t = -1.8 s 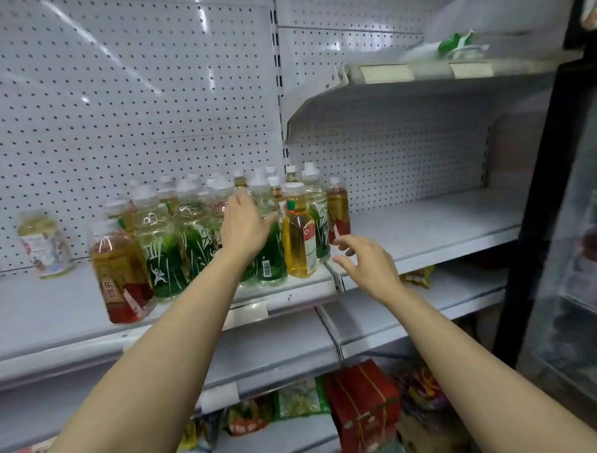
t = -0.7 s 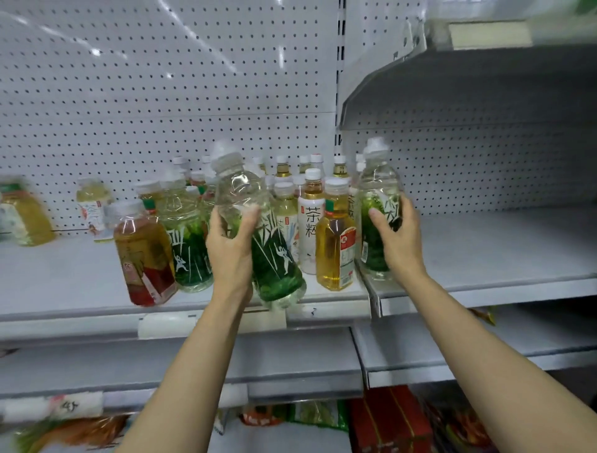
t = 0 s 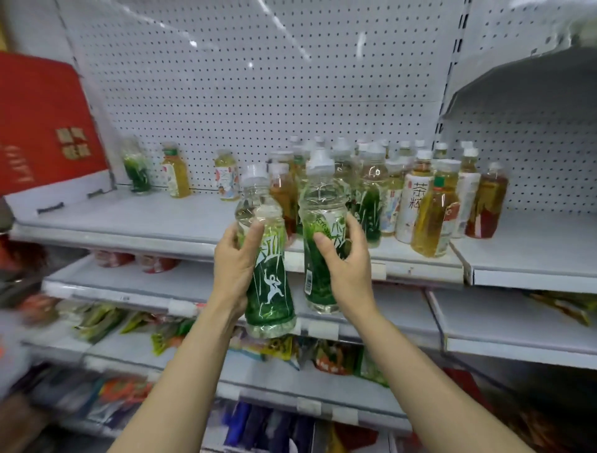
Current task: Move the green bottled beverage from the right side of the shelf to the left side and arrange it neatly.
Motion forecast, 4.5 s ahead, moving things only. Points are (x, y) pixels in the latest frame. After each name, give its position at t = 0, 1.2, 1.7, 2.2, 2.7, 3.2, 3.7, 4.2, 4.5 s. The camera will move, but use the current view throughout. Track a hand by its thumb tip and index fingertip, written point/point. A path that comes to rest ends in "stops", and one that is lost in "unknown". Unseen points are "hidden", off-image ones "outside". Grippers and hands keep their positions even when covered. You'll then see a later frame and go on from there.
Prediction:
green sports drink bottle: (264, 254) (92, 200) (87, 175) (101, 172) (113, 169) stops
green sports drink bottle: (325, 234) (136, 193) (136, 171) (143, 173) (149, 168) stops
left hand: (261, 216)/(264, 225) (80, 177)/(97, 179) (76, 154)/(90, 158) (97, 159)/(105, 157) (112, 158)/(119, 155) (125, 177)/(119, 169) (114, 169)/(98, 156) (169, 192)/(171, 177) (205, 220)/(211, 203)
right hand: (317, 231)/(344, 205) (125, 188)/(156, 168) (125, 167)/(152, 150) (132, 172)/(153, 156) (141, 168)/(161, 155) (144, 176)/(163, 170) (142, 176)/(154, 168) (186, 203)/(199, 195) (221, 236)/(236, 226)

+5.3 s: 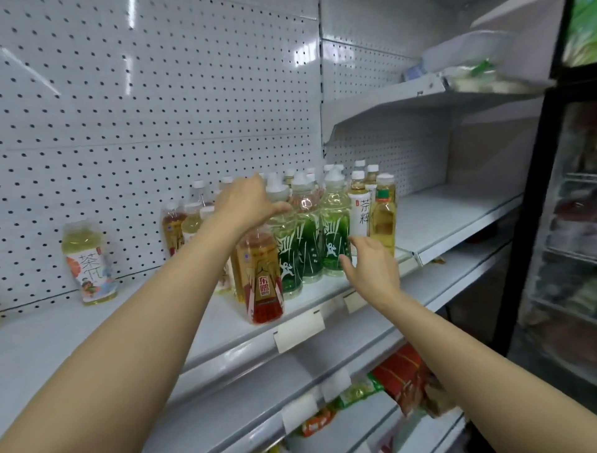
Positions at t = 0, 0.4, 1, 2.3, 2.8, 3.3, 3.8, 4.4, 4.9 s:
green sports drink bottle: (285, 241) (286, 240) (314, 144) outside outside outside outside outside outside
green sports drink bottle: (335, 224) (335, 223) (350, 206) (47, 390) outside outside outside outside outside
left hand: (295, 206)/(263, 189) (299, 233)/(263, 190) (323, 139)/(280, 108) outside outside outside outside outside outside
right hand: (342, 252)/(351, 234) (321, 238)/(352, 210) (340, 222)/(361, 189) outside/(81, 305) outside outside outside outside (15, 340)/(45, 319)

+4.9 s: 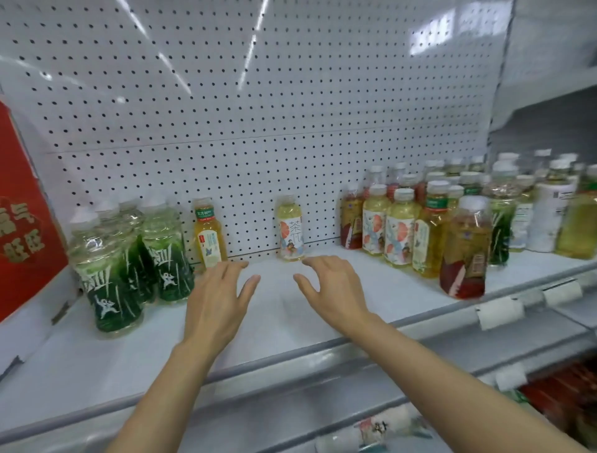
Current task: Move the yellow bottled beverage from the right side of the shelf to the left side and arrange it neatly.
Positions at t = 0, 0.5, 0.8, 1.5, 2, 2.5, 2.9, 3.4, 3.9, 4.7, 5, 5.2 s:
green sports drink bottle: (500, 215) (500, 215) (500, 215) (493, 219) (510, 202) (572, 185) (524, 218) (357, 299) (208, 295) (147, 271) stops
yellow tea bottle with green neck band: (582, 215) (582, 215) (582, 215) (582, 215) (583, 214) outside (583, 222) (464, 283) (310, 266) (234, 263) (230, 256) (245, 243)
left hand: (255, 276)/(244, 264) (401, 279)/(383, 266) (442, 231)/(424, 222) (511, 201)/(474, 181) (544, 196)/(483, 187) outside/(557, 169) (580, 187)/(478, 186) (380, 269)/(328, 265) (224, 268)/(161, 264) (159, 262)/(112, 251) (172, 291)/(123, 276) (164, 291)/(119, 283)
right hand: (298, 273)/(306, 263) (455, 295)/(455, 283) (500, 281)/(505, 269) (568, 248)/(573, 239) (569, 233)/(585, 214) outside/(590, 199) outside/(543, 224) (501, 303)/(411, 277) (316, 277)/(292, 267) (230, 279)/(233, 257) (231, 276)/(231, 252) (245, 259)/(248, 237)

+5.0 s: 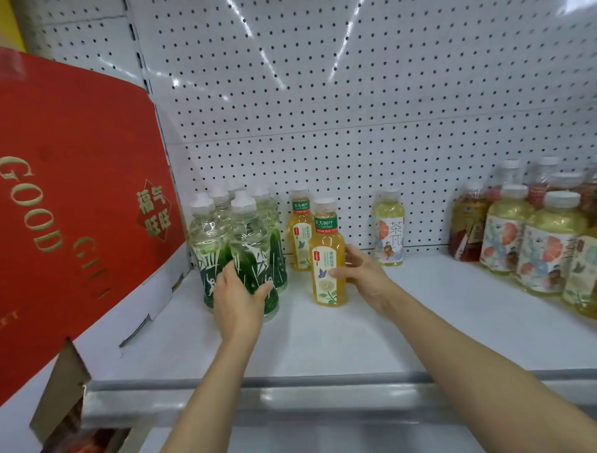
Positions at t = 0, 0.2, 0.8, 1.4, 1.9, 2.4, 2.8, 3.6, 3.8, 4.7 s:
yellow tea bottle with green neck band: (327, 254) (342, 240) (330, 232) stops
pale yellow tea bottle with fruit label: (550, 245) (550, 245) (550, 245) (550, 245) (550, 245) (550, 245) (547, 247) (517, 244) (524, 261) (510, 273)
left hand: (270, 281)/(229, 260) (263, 279)/(226, 266) (263, 277)/(235, 279) (339, 283)/(317, 252) (513, 304)/(481, 272) (565, 257)/(517, 243) (572, 248)/(527, 212) (517, 227)/(495, 223) (522, 244)/(501, 239) (491, 246)/(487, 247)
right hand: (327, 274)/(327, 249) (341, 259)/(344, 234) (335, 246)/(333, 234) (395, 264)/(403, 246) (571, 317)/(576, 293) outside outside outside outside outside

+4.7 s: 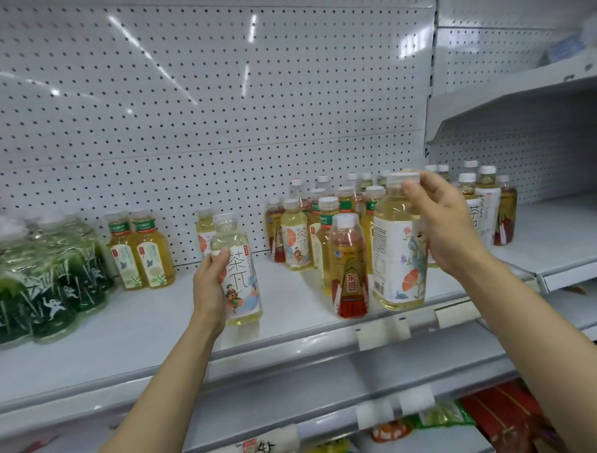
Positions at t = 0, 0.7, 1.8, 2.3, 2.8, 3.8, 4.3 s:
pale yellow tea bottle with fruit label: (236, 270) (149, 295) (190, 258) (194, 253) (201, 251) (195, 247) (195, 247)
pale yellow tea bottle with fruit label: (400, 243) (219, 277) (234, 248) (236, 241) stops
left hand: (226, 251)/(234, 251) (142, 277)/(146, 269) (192, 254)/(186, 245) (201, 254)/(193, 238) (205, 253)/(200, 235) (320, 235)/(307, 219) (332, 237)/(318, 230)
right hand: (403, 183)/(394, 180) (216, 227)/(216, 219) (222, 258)/(247, 239) (221, 256)/(251, 239) (229, 255)/(247, 241) (282, 299)/(287, 281) (369, 305)/(372, 301)

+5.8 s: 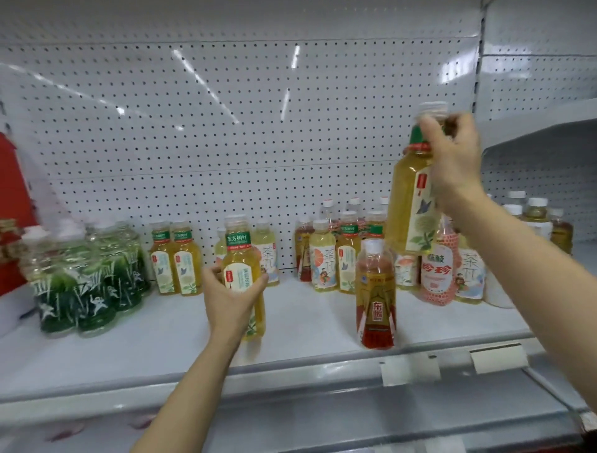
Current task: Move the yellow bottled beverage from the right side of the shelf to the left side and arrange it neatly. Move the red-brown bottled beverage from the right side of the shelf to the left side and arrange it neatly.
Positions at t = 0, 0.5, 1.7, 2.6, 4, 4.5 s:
yellow tea bottle with green neck band: (243, 278) (156, 293) (152, 274) (160, 264) stops
yellow tea bottle with green neck band: (417, 182) (281, 221) (183, 277) (190, 263) (184, 264) (184, 264)
left hand: (268, 273)/(228, 263) (186, 290)/(144, 280) (174, 305)/(146, 285) (171, 291)/(172, 272) (343, 301)/(334, 279) (372, 294)/(359, 273)
right hand: (422, 114)/(429, 122) (261, 157)/(278, 164) (162, 290)/(193, 254) (177, 275)/(197, 262) (357, 341)/(363, 324) (359, 304)/(390, 265)

